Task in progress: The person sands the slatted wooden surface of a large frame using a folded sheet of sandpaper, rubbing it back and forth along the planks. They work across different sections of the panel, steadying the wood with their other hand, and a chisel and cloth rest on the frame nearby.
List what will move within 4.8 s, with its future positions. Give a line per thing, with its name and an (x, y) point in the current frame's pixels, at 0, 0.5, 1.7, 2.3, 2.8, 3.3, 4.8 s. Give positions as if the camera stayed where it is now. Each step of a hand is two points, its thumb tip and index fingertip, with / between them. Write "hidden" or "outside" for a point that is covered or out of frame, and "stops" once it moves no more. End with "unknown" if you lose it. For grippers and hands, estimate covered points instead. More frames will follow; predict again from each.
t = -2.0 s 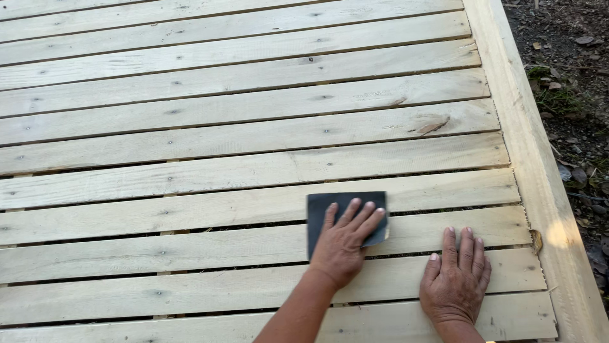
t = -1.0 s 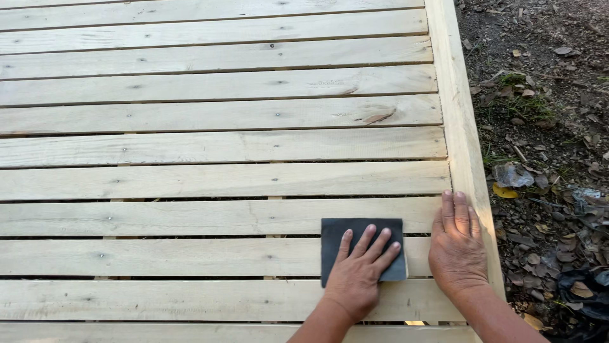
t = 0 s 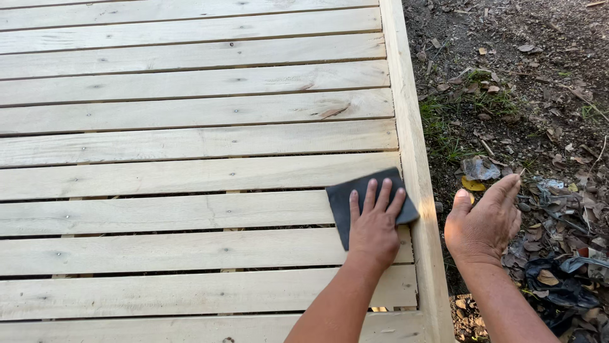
folded dark sandpaper sheet: (370, 207) (350, 199) (352, 273) (320, 269) (348, 282) (355, 291) (316, 249)
left hand: (387, 225)/(402, 192) (365, 216)/(380, 183) (369, 294)/(387, 255) (331, 292)/(352, 252) (361, 296)/(378, 260) (380, 309)/(398, 282) (330, 270)/(348, 234)
right hand: (463, 192)/(513, 172) (424, 200)/(425, 186) (415, 205)/(416, 199) (401, 211)/(417, 207) (404, 209)/(420, 208) (408, 207)/(424, 210) (434, 196)/(453, 201)

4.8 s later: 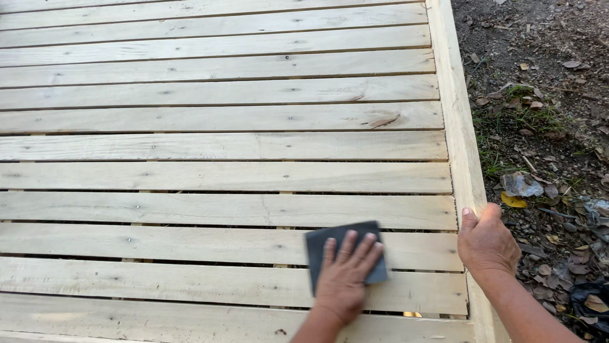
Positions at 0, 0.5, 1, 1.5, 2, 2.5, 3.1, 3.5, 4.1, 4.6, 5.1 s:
folded dark sandpaper sheet: (345, 256) (368, 241) (379, 249) (324, 272) (322, 295) (339, 321) (329, 319) (389, 319) (374, 316) (333, 318) (331, 323)
left hand: (359, 279)/(378, 244) (378, 260)/(396, 226) (387, 269)/(405, 232) (338, 296)/(362, 264) (327, 324)/(361, 305) outside outside outside outside outside outside
right hand: (468, 211)/(489, 217) (476, 210)/(503, 204) (465, 219)/(468, 188) (450, 225)/(441, 211) (454, 220)/(443, 208) (448, 216)/(439, 208) (447, 214)/(439, 209) (449, 215)/(442, 211) (424, 231)/(417, 215) (424, 232)/(421, 219) (422, 242)/(414, 221)

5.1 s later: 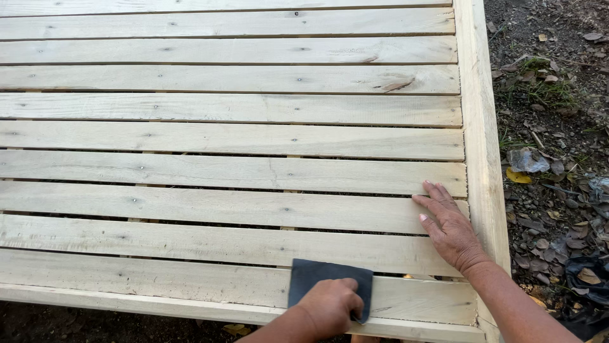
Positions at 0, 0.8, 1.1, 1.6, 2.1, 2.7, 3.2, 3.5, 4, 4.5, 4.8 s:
folded dark sandpaper sheet: (330, 291) (425, 293) (338, 287) (360, 288) (348, 286) (309, 278) (242, 236) (306, 232) (323, 222) (309, 204) (209, 193)
left hand: (347, 319)/(356, 320) (451, 324)/(460, 325) (360, 317)/(367, 315) (382, 318)/(387, 318) (364, 317)/(373, 314) (325, 304)/(333, 302) (275, 226)/(267, 200) (322, 250)/(336, 219) (339, 238)/(351, 208) (326, 213)/(330, 180) (239, 189)/(236, 162)
right hand: (423, 216)/(416, 195) (416, 212)/(407, 192) (414, 214)/(406, 193) (417, 211)/(408, 191) (426, 212)/(419, 194) (394, 216)/(396, 199) (395, 205)/(424, 186) (402, 213)/(430, 194) (404, 226)/(434, 208) (408, 232)/(437, 215) (408, 236)/(438, 218)

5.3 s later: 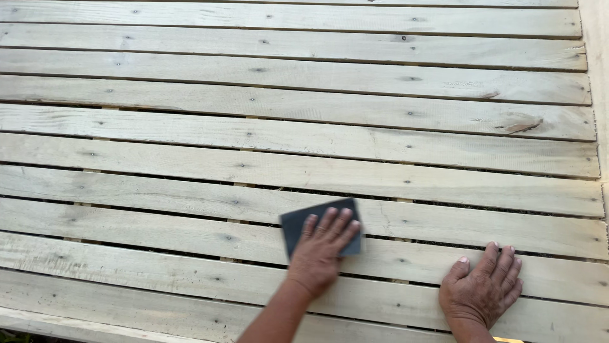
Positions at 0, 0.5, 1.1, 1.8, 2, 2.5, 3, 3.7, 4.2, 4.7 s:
folded dark sandpaper sheet: (321, 231) (385, 242) (390, 238) (360, 219) (274, 213) (260, 219) (328, 228) (346, 231) (346, 231) (342, 227)
left hand: (343, 251)/(356, 221) (403, 268)/(417, 237) (399, 260)/(413, 233) (373, 245)/(385, 247) (290, 231)/(298, 233) (279, 234)/(287, 235) (344, 243)/(349, 242) (377, 250)/(380, 248) (376, 248)/(383, 246) (388, 249)/(389, 247)
right hand: (462, 261)/(496, 245) (456, 263)/(491, 246) (458, 259)/(492, 243) (423, 245)/(448, 225) (421, 247)/(446, 227) (427, 255)/(452, 233) (426, 258)/(452, 236) (430, 258)/(457, 236) (434, 256)/(461, 234) (426, 254)/(452, 232)

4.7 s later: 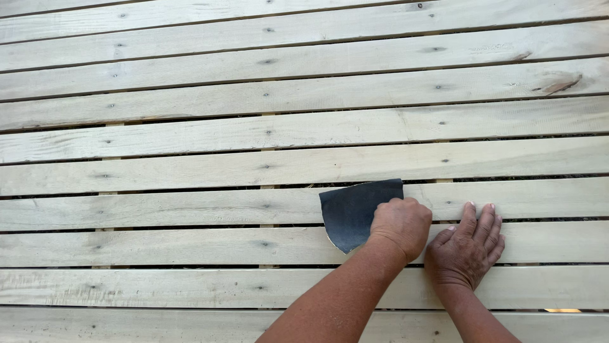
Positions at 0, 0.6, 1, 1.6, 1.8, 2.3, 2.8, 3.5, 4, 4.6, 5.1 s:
folded dark sandpaper sheet: (362, 213) (369, 212) (278, 213) (262, 215) (336, 210) (330, 212) (294, 217) (354, 214) (326, 214) (346, 213) (312, 211)
left hand: (413, 229)/(413, 228) (411, 234)/(409, 230) (308, 224)/(313, 230) (281, 229)/(297, 227) (353, 229)/(361, 232) (344, 229)/(353, 233) (313, 228)/(324, 226) (363, 231)/(371, 233) (342, 229)/(351, 234) (363, 231)/(373, 233) (326, 226)/(339, 228)

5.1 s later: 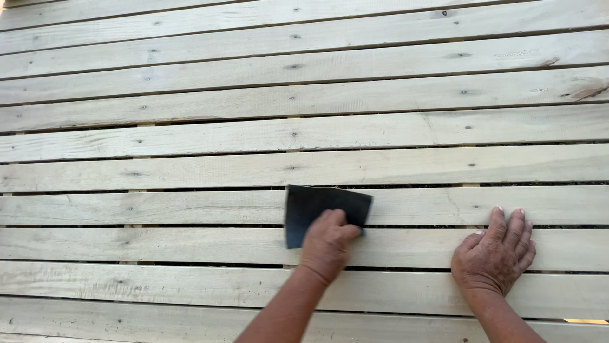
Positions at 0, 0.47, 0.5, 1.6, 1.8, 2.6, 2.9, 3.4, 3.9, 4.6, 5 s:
folded dark sandpaper sheet: (326, 216) (250, 209) (254, 207) (274, 205) (272, 206) (272, 203) (260, 204) (226, 209) (263, 211) (275, 225) (195, 228)
left hand: (340, 231)/(354, 234) (268, 225)/(279, 223) (273, 225)/(283, 223) (298, 220)/(304, 222) (292, 221)/(299, 223) (283, 222)/(296, 224) (261, 224)/(279, 228) (250, 216)/(259, 210) (276, 232)/(291, 226) (304, 238)/(303, 205) (224, 228)/(225, 206)
right hand: (476, 233)/(501, 208) (488, 227)/(511, 204) (490, 227)/(513, 205) (383, 249)/(412, 228) (387, 250)/(417, 228) (388, 249)/(418, 227) (384, 251)/(413, 229) (380, 254)/(411, 231) stops

